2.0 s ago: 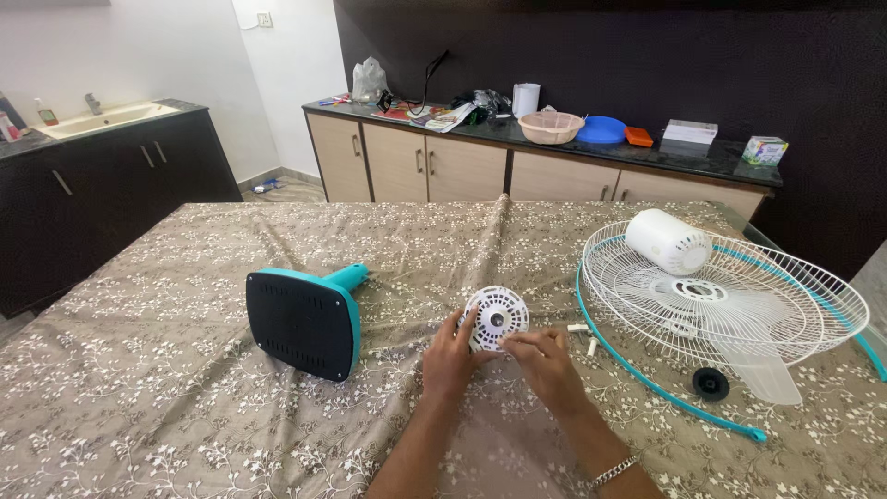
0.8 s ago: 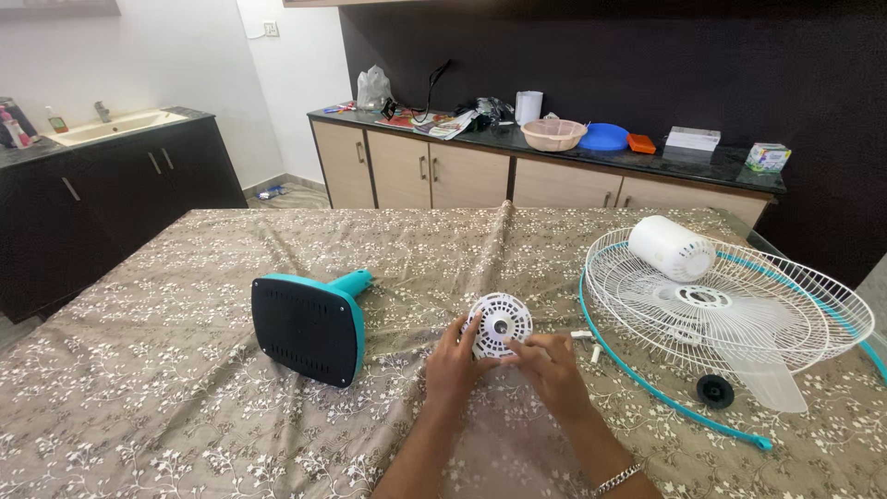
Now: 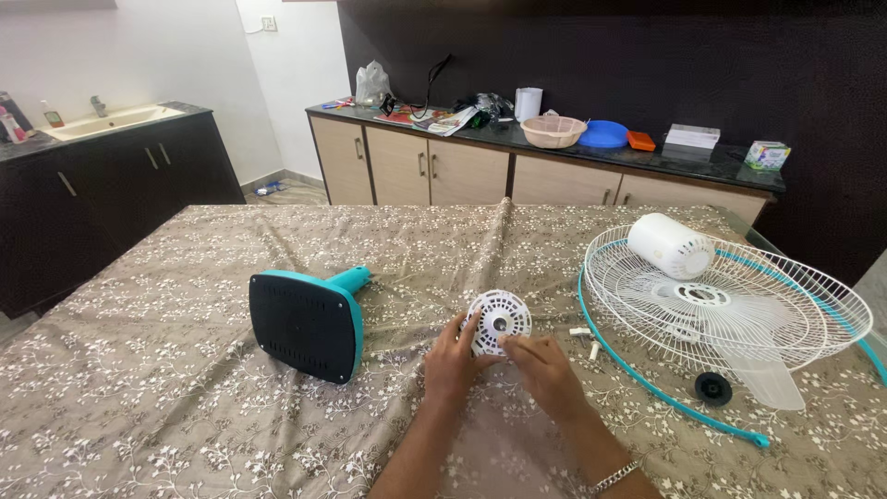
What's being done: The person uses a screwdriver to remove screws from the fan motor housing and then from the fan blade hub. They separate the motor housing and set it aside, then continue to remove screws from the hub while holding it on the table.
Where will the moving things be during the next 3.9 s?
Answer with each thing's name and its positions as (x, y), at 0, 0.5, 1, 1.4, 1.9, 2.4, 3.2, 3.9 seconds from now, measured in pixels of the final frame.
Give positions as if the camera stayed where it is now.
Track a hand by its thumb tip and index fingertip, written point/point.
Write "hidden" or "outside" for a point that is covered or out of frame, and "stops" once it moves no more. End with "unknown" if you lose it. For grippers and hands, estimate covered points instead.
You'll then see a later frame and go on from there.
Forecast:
green-handled screwdriver: hidden hidden hidden hidden hidden (579, 329) (547, 339) (609, 361)
right hand: (508, 358)/(500, 341) (515, 354)/(509, 333) (515, 359)/(514, 332) (517, 355)/(515, 340) (513, 360)/(508, 351) (568, 319)/(560, 315) (530, 341)/(527, 346) (599, 376)/(604, 370)

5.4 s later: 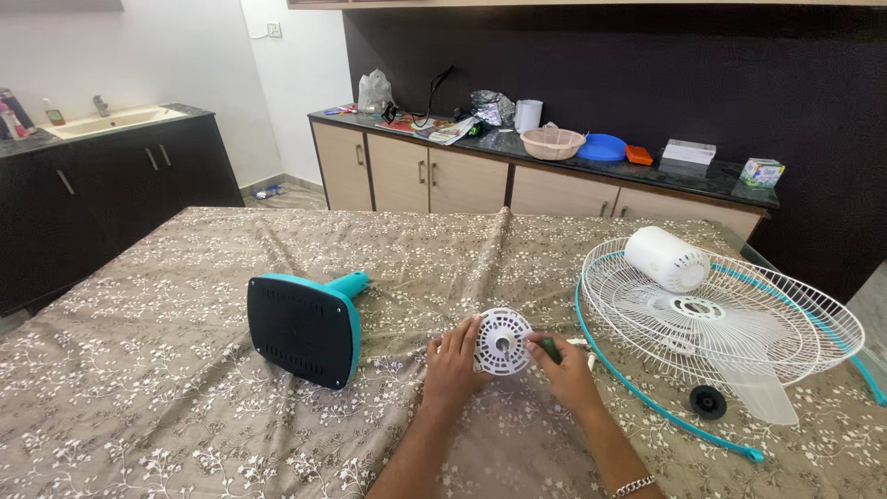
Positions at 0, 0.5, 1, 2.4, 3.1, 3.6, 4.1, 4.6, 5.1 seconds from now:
right hand: (530, 346)/(526, 341) (525, 345)/(520, 344) (523, 342)/(521, 346) (519, 338)/(521, 340) (573, 322)/(551, 336) (552, 340)/(554, 331) (540, 349)/(547, 338) (533, 346)/(547, 335) (531, 351)/(542, 324)

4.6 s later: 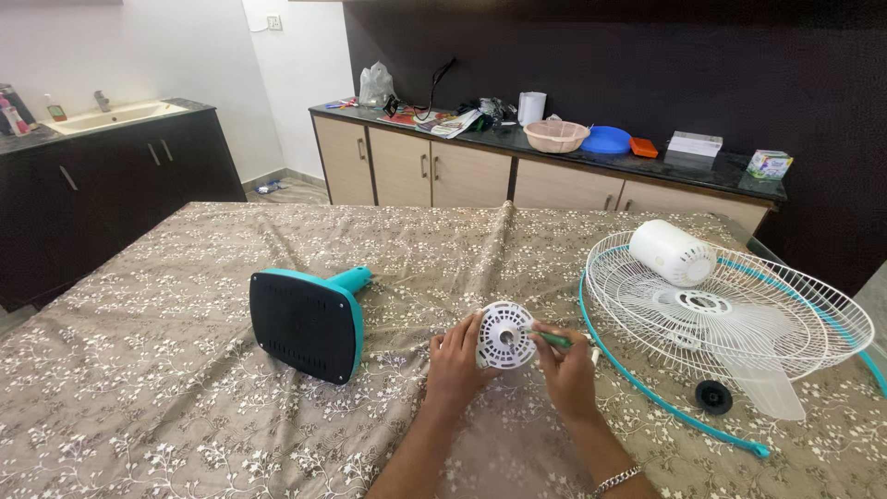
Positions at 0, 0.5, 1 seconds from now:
right hand: (536, 340)/(550, 329) (535, 345)/(546, 318) (531, 348)/(528, 326)

